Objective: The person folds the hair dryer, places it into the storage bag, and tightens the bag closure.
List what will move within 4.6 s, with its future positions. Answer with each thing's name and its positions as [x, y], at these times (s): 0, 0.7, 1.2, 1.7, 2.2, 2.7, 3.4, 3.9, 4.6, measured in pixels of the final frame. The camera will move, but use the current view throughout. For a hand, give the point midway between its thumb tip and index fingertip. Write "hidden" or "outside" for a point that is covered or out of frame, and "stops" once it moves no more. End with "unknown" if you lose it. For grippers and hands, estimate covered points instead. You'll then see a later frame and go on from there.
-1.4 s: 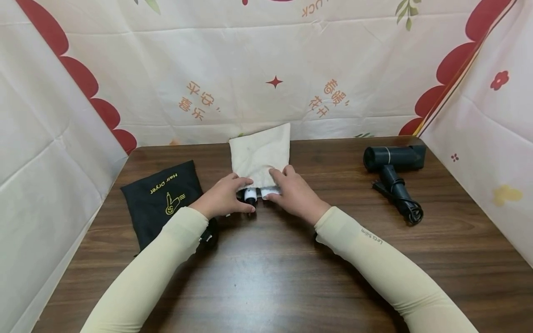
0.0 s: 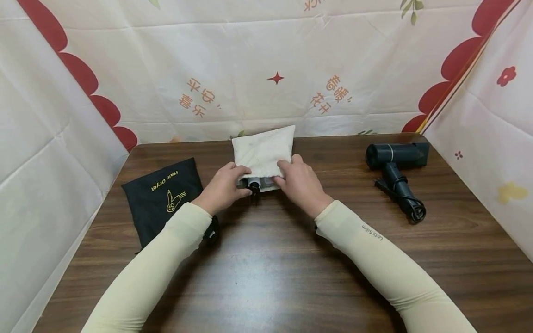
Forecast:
left hand: [260, 183] [258, 183] [262, 189] [263, 187] [258, 186] [242, 203] [239, 198] [238, 191] [228, 196]
right hand: [285, 174] [288, 178] [288, 187] [287, 180] [291, 181] [310, 194] [314, 187] [315, 186] [322, 189]

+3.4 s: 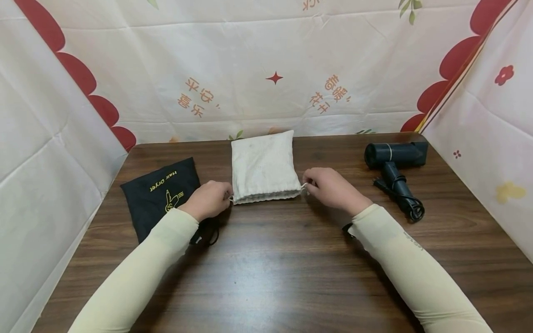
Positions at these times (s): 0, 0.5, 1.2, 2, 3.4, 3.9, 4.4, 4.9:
left hand: [238, 198] [237, 191] [227, 196] [231, 198] [211, 196] [200, 195] [191, 195] [184, 193]
right hand: [313, 187] [314, 185] [321, 189] [327, 189] [340, 187] [347, 188] [350, 188] [359, 185]

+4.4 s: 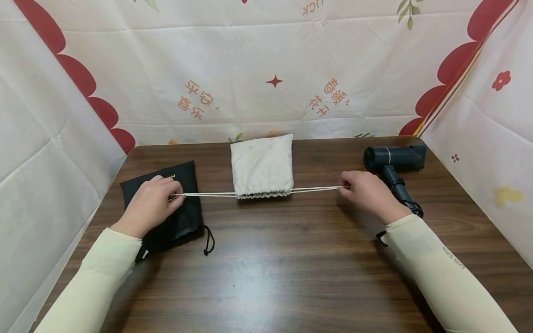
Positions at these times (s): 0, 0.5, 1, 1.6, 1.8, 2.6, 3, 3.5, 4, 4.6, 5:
left hand: [190, 197] [183, 196] [169, 191] [169, 190] [171, 188] [211, 163] [220, 167] [243, 163] [242, 169] [223, 183] [186, 194]
right hand: [349, 190] [358, 188] [369, 186] [372, 184] [371, 185] [353, 174] [375, 168] [396, 181] stops

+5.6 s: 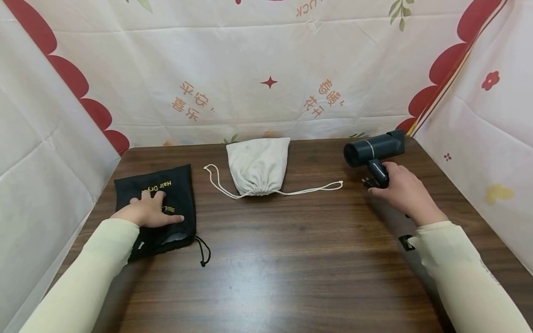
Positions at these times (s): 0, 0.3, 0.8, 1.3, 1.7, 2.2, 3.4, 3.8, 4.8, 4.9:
black bag with yellow Hair Dryer print: [157, 210] [158, 208] [162, 204] [162, 204] [162, 203] [163, 199] stops
dark teal folding hair dryer: [375, 155] [366, 154] [350, 155] [335, 158] [321, 160] [314, 161] [293, 167] [285, 169] [261, 165] [261, 165]
left hand: [181, 207] [182, 205] [185, 200] [185, 199] [186, 198] [187, 195] [287, 182] [294, 185] [272, 174] [272, 175]
right hand: [385, 178] [377, 178] [363, 180] [350, 183] [342, 186] [336, 188] [317, 193] [309, 197] [299, 184] [299, 184]

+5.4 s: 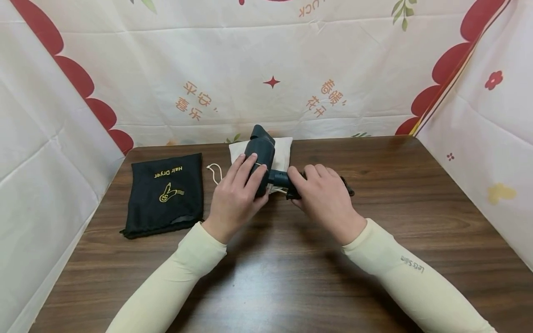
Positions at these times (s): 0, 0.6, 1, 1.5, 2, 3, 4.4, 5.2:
dark teal folding hair dryer: [263, 166] [261, 166] [259, 167] [255, 169] [255, 170] [256, 169] [263, 182] [262, 185]
left hand: [273, 177] [276, 173] [277, 174] [274, 178] [274, 180] [274, 178] [271, 194] [269, 200]
right hand: [300, 185] [299, 184] [299, 185] [296, 186] [297, 187] [298, 187] [293, 197] [292, 198]

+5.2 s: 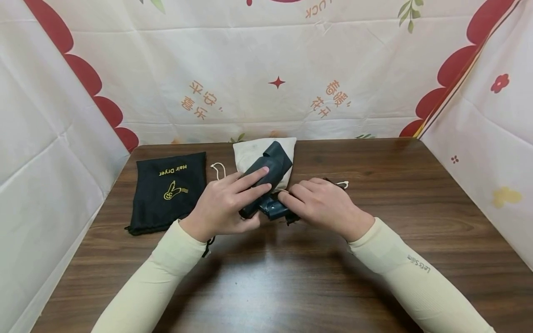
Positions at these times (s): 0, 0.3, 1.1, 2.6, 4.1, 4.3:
dark teal folding hair dryer: [267, 184] [267, 186] [269, 196] [270, 202] [268, 198] [269, 197]
left hand: [273, 199] [273, 201] [273, 210] [273, 218] [269, 213] [270, 212]
right hand: [296, 197] [295, 200] [291, 208] [289, 216] [296, 215] [295, 216]

